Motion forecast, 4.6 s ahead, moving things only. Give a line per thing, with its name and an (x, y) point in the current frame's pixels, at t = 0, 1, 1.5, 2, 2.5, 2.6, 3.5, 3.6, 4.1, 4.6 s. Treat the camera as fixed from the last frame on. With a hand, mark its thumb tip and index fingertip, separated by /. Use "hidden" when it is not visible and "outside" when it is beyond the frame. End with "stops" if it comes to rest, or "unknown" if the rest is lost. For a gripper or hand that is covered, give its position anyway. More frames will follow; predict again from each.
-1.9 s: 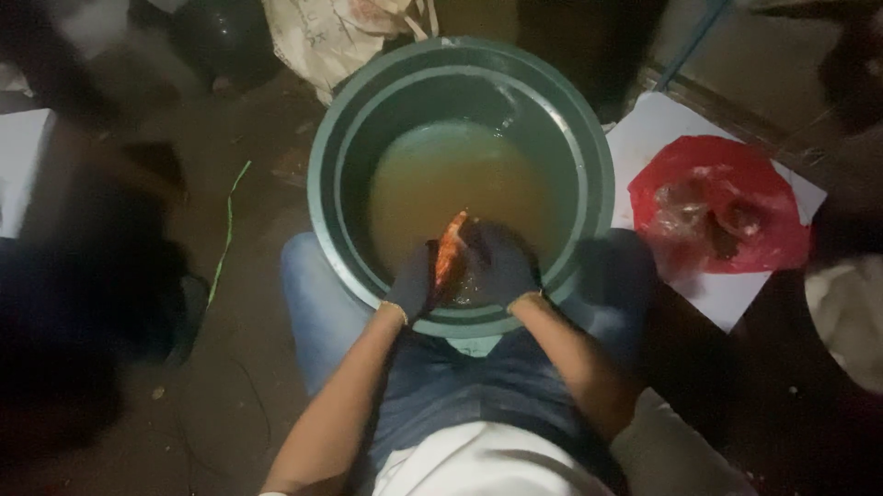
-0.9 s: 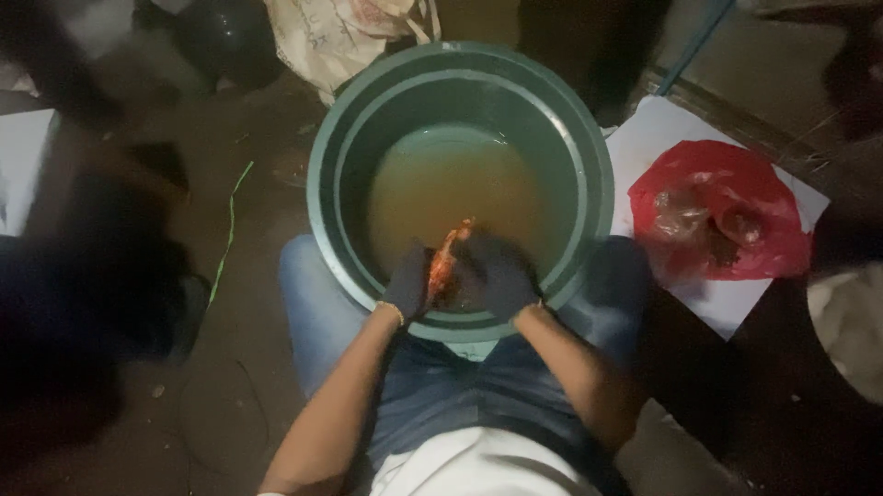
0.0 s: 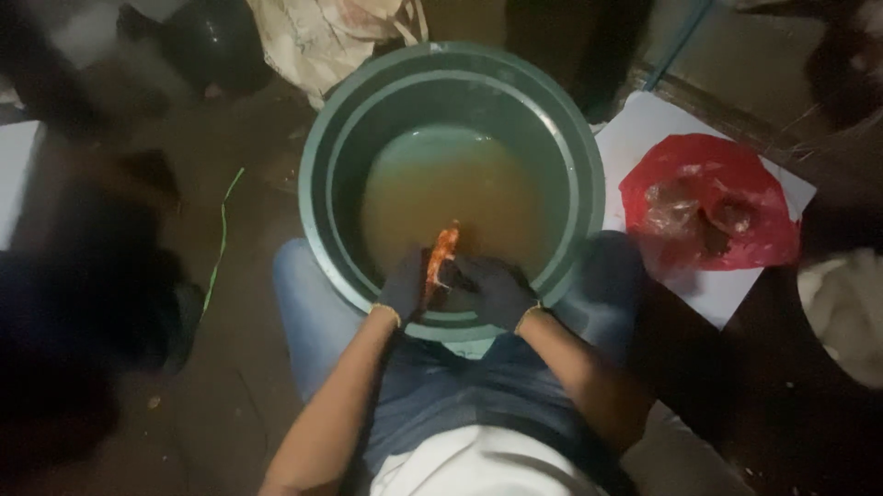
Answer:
tapered orange-pink sweet potato: (440, 260) (445, 265) (439, 265) (423, 253) (421, 229) (423, 228) (437, 248) (439, 245) (446, 261) (444, 233)
small scrubbing sponge: hidden hidden hidden (463, 248) (468, 257) (469, 258) (469, 265) (470, 264) (469, 266) (471, 253)
left hand: (429, 261)/(439, 244) (437, 273)/(444, 251) (444, 280)/(437, 257) (429, 259)/(430, 240) (428, 242)/(421, 215) (432, 233)/(428, 200) (439, 270)/(423, 258) (442, 261)/(429, 256) (432, 260)/(426, 263) (445, 252)/(432, 241)
right hand: (453, 286)/(454, 260) (461, 266)/(466, 266) (459, 281)/(460, 258) (462, 263)/(474, 251) (463, 275)/(473, 255) (467, 266)/(479, 253) (462, 267)/(469, 254) (464, 269)/(471, 250) (467, 266)/(482, 264) (463, 260)/(480, 252)

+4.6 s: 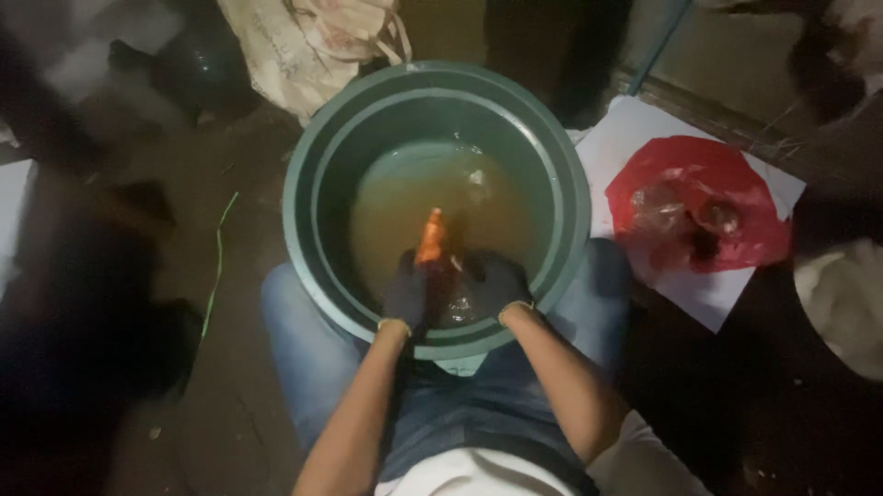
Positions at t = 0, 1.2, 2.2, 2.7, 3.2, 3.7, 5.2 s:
tapered orange-pink sweet potato: (432, 244) (438, 266) (439, 263) (443, 263) (439, 257) (445, 259) (458, 262)
small scrubbing sponge: (459, 263) hidden hidden hidden hidden hidden (467, 229)
left hand: (434, 263)/(421, 253) (426, 267)/(440, 260) (434, 279)/(438, 260) (446, 298)/(439, 272) (438, 280)/(437, 262) (444, 265)/(440, 251) (479, 287)/(454, 258)
right hand: (451, 271)/(469, 261) (452, 287)/(443, 256) (460, 285)/(451, 257) (452, 288)/(444, 254) (448, 276)/(448, 263) (446, 273)/(443, 250) (461, 252)/(469, 240)

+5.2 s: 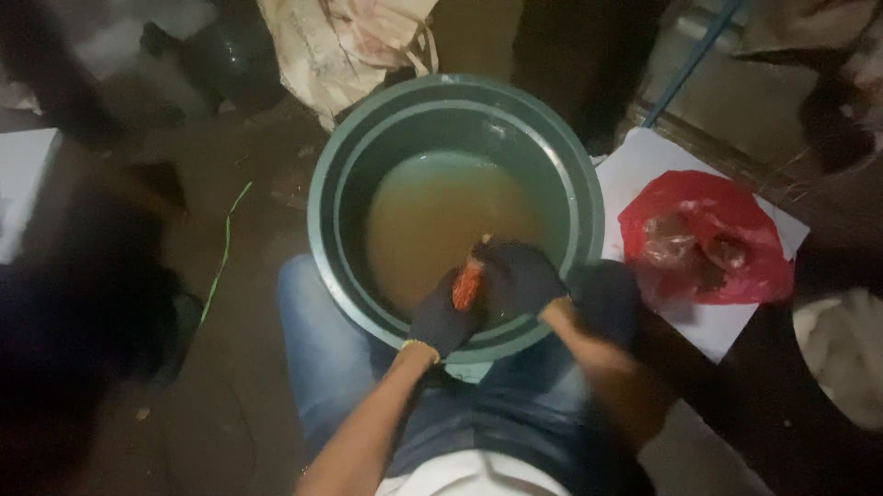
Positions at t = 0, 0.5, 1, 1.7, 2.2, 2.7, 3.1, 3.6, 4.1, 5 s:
tapered orange-pink sweet potato: (469, 280) (471, 277) (456, 282) (438, 268) (422, 275) (428, 274) (420, 258) (434, 268) (432, 271) (429, 277)
small scrubbing sponge: (481, 248) (485, 243) (466, 251) (478, 259) (469, 280) (455, 293) (472, 281) (473, 287) (473, 274) (481, 270)
left hand: (489, 305)/(465, 275) (485, 309)/(462, 273) (469, 307)/(458, 282) (441, 285)/(430, 274) (418, 285)/(426, 275) (428, 284)/(427, 280) (436, 267)/(417, 257) (418, 272)/(416, 271) (436, 313)/(427, 299) (436, 289)/(424, 291)
right hand: (475, 270)/(482, 259) (490, 258)/(488, 250) (452, 263)/(457, 247) (474, 265)/(482, 283) (461, 273)/(470, 276) (451, 293)/(460, 268) (467, 279)/(473, 273) (466, 274)/(479, 293) (469, 270)/(473, 268) (471, 255)/(481, 266)

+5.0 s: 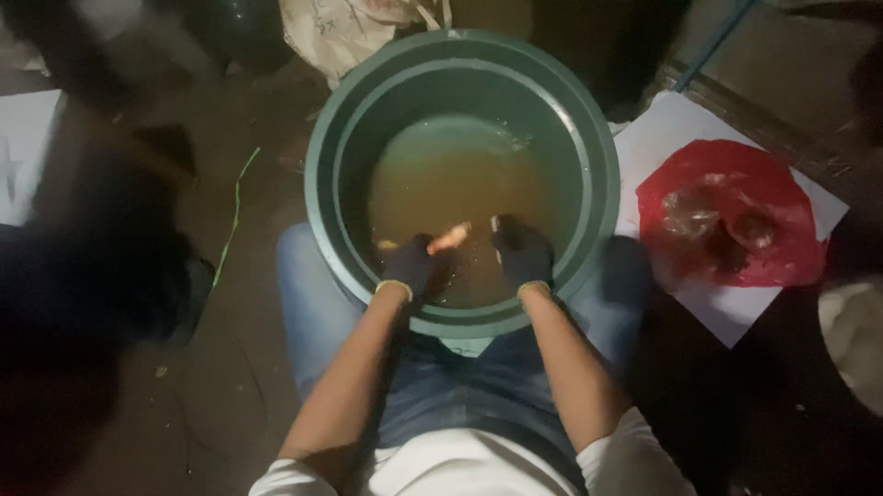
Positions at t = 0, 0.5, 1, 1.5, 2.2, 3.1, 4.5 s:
tapered orange-pink sweet potato: (443, 241) (445, 239) (446, 243) (467, 248) (454, 246) stops
small scrubbing sponge: (497, 237) (497, 234) (485, 244) (489, 249) hidden (535, 224) (496, 243)
left hand: (449, 254)/(437, 256) (434, 239)/(453, 241) (448, 229)/(459, 215) (462, 253)/(471, 242) (452, 260)/(440, 269) (410, 224)/(458, 197) (422, 223)/(448, 229)
right hand: (488, 221)/(498, 234) (489, 224)/(503, 212) (484, 242)/(489, 238) (481, 255)/(486, 235) (457, 270)/(460, 267) (531, 224)/(541, 201) (500, 230)/(497, 240)

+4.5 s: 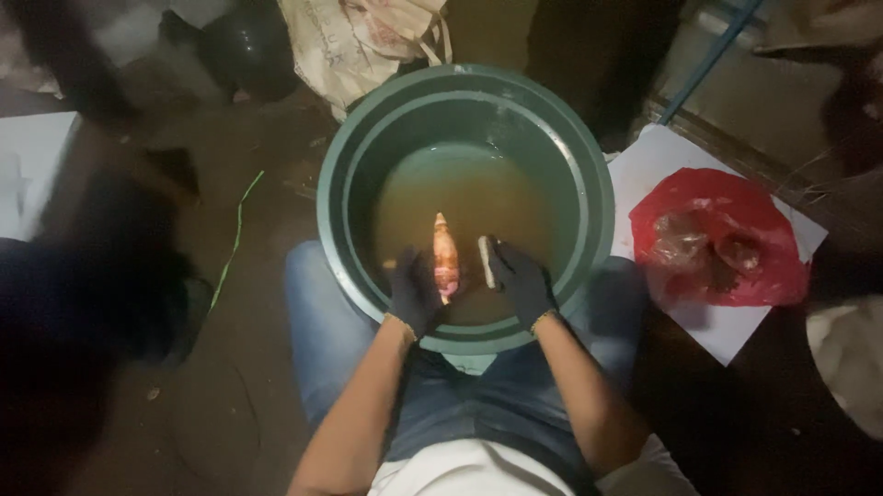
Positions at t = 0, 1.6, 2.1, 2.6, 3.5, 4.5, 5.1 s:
tapered orange-pink sweet potato: (444, 258) (444, 271) (456, 261) (464, 271) (462, 271) (439, 258) (442, 258)
small scrubbing sponge: (487, 260) (453, 288) (477, 251) (500, 241) (512, 248) (447, 291) (449, 291)
left hand: (415, 242)/(440, 247) (418, 274)/(455, 249) (453, 284)/(459, 260) (453, 291)/(452, 284) (459, 291)/(472, 263) (434, 259)/(446, 247) (409, 235)/(458, 214)
right hand: (490, 248)/(488, 258) (459, 285)/(465, 262) (478, 263)/(479, 261) (497, 233)/(498, 230) (501, 272)/(511, 245) (457, 297)/(459, 276) (473, 282)/(472, 286)

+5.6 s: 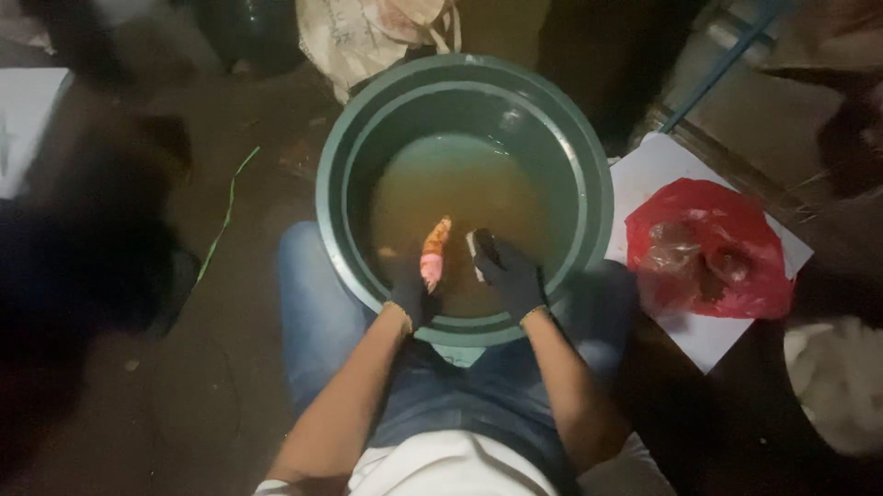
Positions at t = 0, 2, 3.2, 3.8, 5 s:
tapered orange-pink sweet potato: (435, 254) (448, 273) (412, 245) stops
small scrubbing sponge: (477, 255) (492, 262) (521, 256) (528, 254) (520, 259)
left hand: (393, 250)/(442, 221) (422, 256)/(453, 264) (494, 297)/(489, 285) (485, 291)/(482, 288) (462, 262)/(465, 265)
right hand: (472, 250)/(481, 268) (489, 267)/(493, 250) (523, 242)/(522, 256) (533, 236)/(530, 252) (506, 263)/(515, 255)

